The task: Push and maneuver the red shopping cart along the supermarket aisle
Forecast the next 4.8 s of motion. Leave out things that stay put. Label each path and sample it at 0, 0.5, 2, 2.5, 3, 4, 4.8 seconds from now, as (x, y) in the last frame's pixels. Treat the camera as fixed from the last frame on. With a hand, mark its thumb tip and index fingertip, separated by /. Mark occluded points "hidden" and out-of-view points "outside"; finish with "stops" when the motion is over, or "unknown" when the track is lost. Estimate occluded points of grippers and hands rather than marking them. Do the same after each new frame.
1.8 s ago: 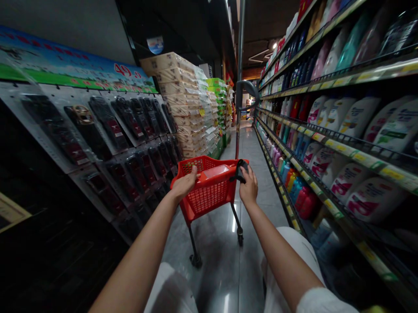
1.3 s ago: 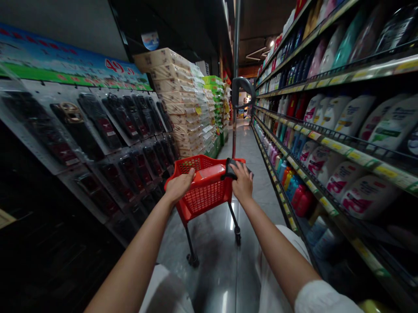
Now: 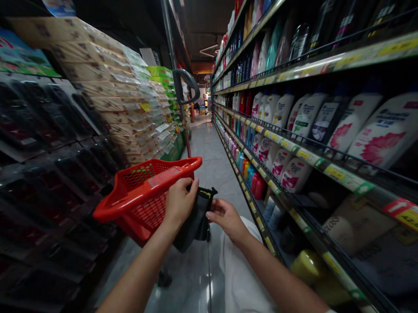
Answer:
dark gray cleaning cloth: (195, 217) (212, 217) hidden hidden (188, 287) hidden (204, 263)
smartphone: (321, 199) (321, 199) (206, 269) (207, 267) (210, 259) (235, 231) (308, 202)
left hand: (198, 178)/(195, 192) (221, 183)/(214, 196) unknown
right hand: (205, 214)/(205, 203) (302, 206)/(288, 206) (229, 258)/(191, 300) (232, 253)/(190, 300) (233, 254)/(206, 271) (251, 264)/(235, 243) (300, 208)/(302, 210)

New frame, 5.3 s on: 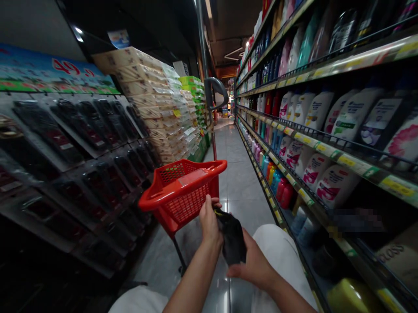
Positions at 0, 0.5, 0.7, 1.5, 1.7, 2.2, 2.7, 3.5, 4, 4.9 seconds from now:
red shopping cart: (185, 191) (185, 192) (183, 192) (186, 194) (185, 195) (184, 199) (191, 199) (193, 194) (193, 196) (197, 192)
dark gray cleaning cloth: (232, 237) (227, 159) (219, 167) (222, 168) (203, 184) (194, 187) (199, 185) (229, 172) (208, 184) (226, 187)
left hand: (210, 194)/(219, 200) (167, 179)/(171, 186) (165, 180)/(168, 193) (162, 178)/(169, 194) (160, 174)/(172, 192) (163, 170)/(187, 190) (172, 168)/(197, 187) (177, 179)/(180, 185) (168, 186)/(175, 196) (199, 190)/(204, 194)
right hand: (227, 261)/(228, 220) (226, 164)/(226, 157) (216, 168)/(216, 161) (223, 171)/(224, 161) (201, 195)/(204, 178) (201, 196)/(192, 180) (210, 187)/(199, 178) (226, 185)/(230, 168) (214, 198)/(207, 177) (227, 190)/(220, 183)

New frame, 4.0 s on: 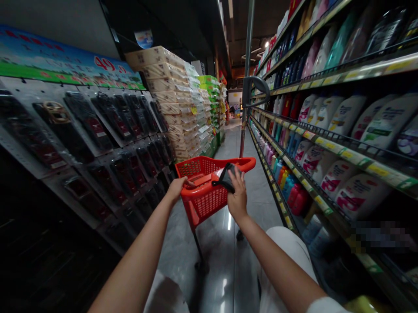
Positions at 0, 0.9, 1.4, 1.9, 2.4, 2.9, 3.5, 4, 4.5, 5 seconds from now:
red shopping cart: (210, 189) (215, 185) (214, 186) (216, 194) (210, 211) (223, 220) (222, 220) (223, 225) (219, 225) (219, 226)
dark gray cleaning cloth: (226, 178) (244, 183) (246, 180) (264, 168) (256, 157) (244, 158) (209, 172) (225, 174) (202, 175) (211, 175)
left hand: (188, 177)/(193, 187) (218, 184)/(220, 188) (206, 184)/(203, 186) (214, 200)/(218, 196) (231, 207)/(229, 191) (190, 192)/(189, 192) (188, 203)/(189, 201) (187, 205)/(188, 204) (183, 207)/(184, 206) (183, 209)/(185, 206)
right hand: (231, 193)/(226, 172) (246, 186)/(239, 178) (251, 183)/(244, 175) (266, 171)/(263, 165) (257, 163)/(255, 157) (249, 161)/(242, 155) (205, 179)/(200, 169) (232, 178)/(224, 169) (205, 179)/(198, 170) (216, 180)/(209, 170)

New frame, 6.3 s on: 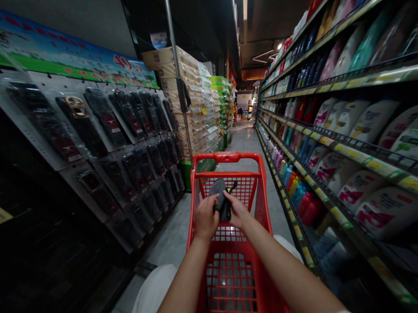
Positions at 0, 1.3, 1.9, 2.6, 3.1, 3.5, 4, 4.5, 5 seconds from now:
red shopping cart: (229, 233) (224, 230) (231, 234) (229, 226) (226, 221) stops
dark gray cleaning cloth: (221, 199) (209, 177) (233, 177) (240, 172) (249, 163) (246, 154) (222, 155) (234, 162) (236, 154)
left hand: (215, 209)/(219, 205) (199, 211)/(191, 197) (202, 213)/(194, 198) (201, 189)/(186, 179) (190, 186)/(189, 187) (191, 188)/(192, 187) stops
right hand: (223, 192)/(219, 197) (205, 180)/(201, 171) (239, 178)/(233, 171) (250, 170)/(240, 163) (256, 168)/(249, 158) (250, 156)/(247, 150) (221, 157)/(216, 152) (239, 168)/(228, 166) (239, 157)/(236, 151)

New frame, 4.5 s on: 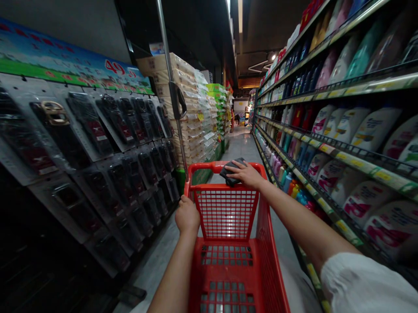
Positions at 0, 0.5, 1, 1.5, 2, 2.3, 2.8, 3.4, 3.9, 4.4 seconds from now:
dark gray cleaning cloth: (232, 172) (233, 163) (207, 166) (199, 172) (208, 152) (218, 167) (211, 171) (251, 169) (257, 181) (258, 183)
right hand: (237, 179)/(226, 177) (237, 167)/(233, 160) (202, 166)/(200, 166) (199, 179)/(187, 171) (216, 162)/(206, 152) (217, 169)/(212, 162) (209, 178)/(203, 179) (258, 172)/(247, 175) (264, 187)/(253, 180) (267, 187)/(256, 178)

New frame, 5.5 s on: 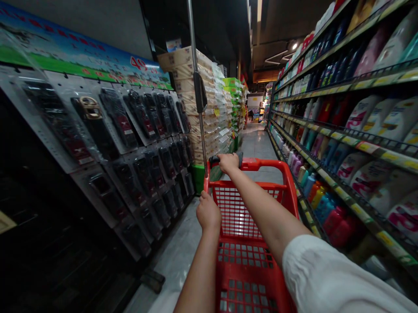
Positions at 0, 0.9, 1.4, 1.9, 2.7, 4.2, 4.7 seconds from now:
dark gray cleaning cloth: (224, 161) (206, 102) (202, 157) (233, 186) (266, 167) (215, 172) (230, 166)
left hand: (205, 200)/(205, 196) (205, 203)/(203, 193) (210, 201)/(202, 193) (210, 194)/(202, 188) stops
right hand: (221, 163)/(217, 159) (214, 115)/(209, 93) (212, 163)/(197, 157) (236, 191)/(222, 186) (276, 168)/(264, 160) (220, 176)/(207, 168) (229, 169)/(222, 167)

